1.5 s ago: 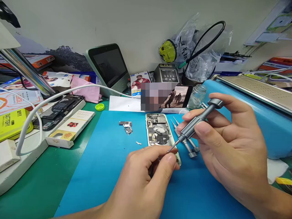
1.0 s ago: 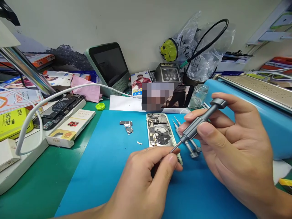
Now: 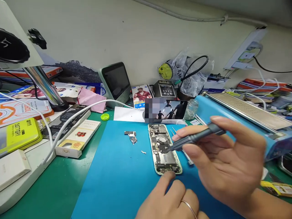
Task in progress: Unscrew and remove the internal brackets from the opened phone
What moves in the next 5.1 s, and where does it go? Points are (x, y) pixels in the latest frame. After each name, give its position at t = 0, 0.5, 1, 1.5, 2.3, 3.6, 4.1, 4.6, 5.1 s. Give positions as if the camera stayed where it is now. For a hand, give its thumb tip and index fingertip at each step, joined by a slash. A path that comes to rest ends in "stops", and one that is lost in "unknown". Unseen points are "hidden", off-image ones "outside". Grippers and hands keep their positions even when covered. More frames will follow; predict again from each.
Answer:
dark gray precision screwdriver: (194, 138) (178, 143) (170, 148) (166, 150) (169, 150) (168, 151) (165, 148) stops
left hand: (194, 199)/outside (194, 194)/(186, 215) (199, 199)/outside (196, 204)/outside unknown
right hand: (182, 143)/(215, 118) (172, 151)/(185, 128) (169, 160)/(173, 137) (168, 160)/(169, 138) (173, 156)/(167, 142) (170, 159)/(170, 141) (168, 157)/(168, 137) (170, 157)/(167, 136) (164, 156)/(166, 138)

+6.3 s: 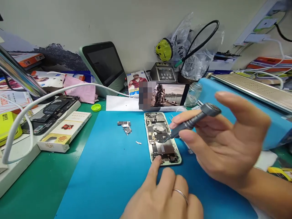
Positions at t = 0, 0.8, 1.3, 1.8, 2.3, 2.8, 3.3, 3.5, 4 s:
dark gray precision screwdriver: (192, 122) (216, 148) (197, 132) (189, 127) stops
silver precision screwdriver: hidden (182, 136) (182, 136) (182, 136) (186, 141) (205, 138) (193, 131) (193, 132) (198, 133)
left hand: (196, 191)/(183, 206) outside outside/(183, 217) outside/(180, 213) outside/(180, 210) outside/(181, 209) (197, 206)/(179, 206) (174, 175)/(160, 182) (125, 134)/(120, 133)
right hand: (180, 132)/(213, 98) (231, 156)/(210, 155) (194, 144)/(187, 132) (201, 151)/(195, 136) (190, 156)/(182, 139) (211, 143)/(195, 129) (199, 120)/(185, 114) (192, 134)/(186, 116) (196, 140)/(186, 118)

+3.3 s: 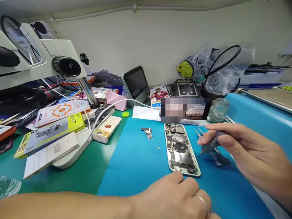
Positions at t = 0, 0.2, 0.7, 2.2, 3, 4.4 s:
silver precision screwdriver: (211, 145) (212, 146) (216, 148) (220, 148) (235, 175) (221, 175)
black and silver phone speaker module: (146, 130) (146, 130) (148, 131) (145, 128) hidden (195, 168)
left hand: outside/(196, 218) (192, 184)/(177, 186) (147, 139)/(142, 138) (139, 127)/(139, 131) (191, 166)/(189, 169) (189, 166)/(194, 164)
right hand: (217, 135)/(202, 128) (211, 148)/(204, 130) (214, 154)/(204, 132) (216, 152)/(207, 131) (220, 176)/(203, 162) (201, 168)/(196, 170)

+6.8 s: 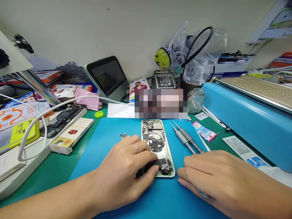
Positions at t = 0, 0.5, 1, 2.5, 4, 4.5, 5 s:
silver precision screwdriver: (200, 190) (202, 177) (205, 164) (188, 179) hidden (208, 158) (202, 152)
black and silver phone speaker module: (162, 163) (161, 163) (161, 164) (163, 168) stops
left hand: (157, 164)/(159, 163) (156, 164)/(159, 163) (156, 164)/(160, 163) (157, 163)/(161, 170) (163, 187)/(165, 180) (161, 185)/(161, 181) (161, 184)/(160, 182)

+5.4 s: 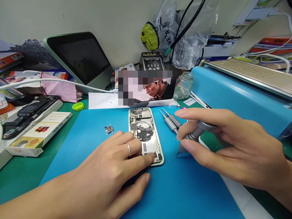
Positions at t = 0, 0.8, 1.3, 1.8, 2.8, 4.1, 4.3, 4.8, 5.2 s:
silver precision screwdriver: (193, 134) (196, 132) (196, 129) (198, 125) (177, 113) (172, 118) stops
left hand: (149, 170)/(154, 168) (151, 179)/(160, 169) (152, 181)/(160, 169) (153, 173)/(166, 165) (148, 145)/(151, 137) (147, 147)/(151, 148) (146, 148)/(151, 149) (146, 146)/(152, 145) (145, 145)/(149, 147)
right hand: (183, 133)/(168, 115) (180, 130)/(188, 102) (181, 127)/(189, 98) (186, 122)/(191, 91) (171, 101)/(179, 76) (161, 111)/(171, 81) (161, 111)/(170, 82) (160, 112)/(170, 82) (161, 111)/(172, 80)

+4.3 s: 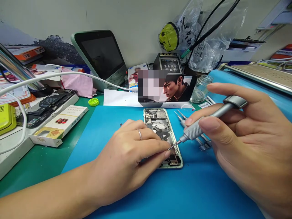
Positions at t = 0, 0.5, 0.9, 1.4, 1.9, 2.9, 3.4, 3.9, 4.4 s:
left hand: (170, 151)/(174, 152) (169, 148)/(175, 149) (168, 147)/(171, 150) (168, 148)/(169, 151) (166, 147)/(170, 153) (168, 148)/(169, 154) (166, 147)/(170, 151) (166, 146)/(169, 152) (165, 147)/(168, 153)
right hand: (192, 115)/(207, 85) (193, 115)/(206, 85) (193, 114)/(208, 83) (194, 114)/(210, 83) (194, 114)/(209, 84) (194, 118)/(213, 84) (196, 119)/(217, 83) (195, 121)/(213, 84) (196, 120)/(212, 83)

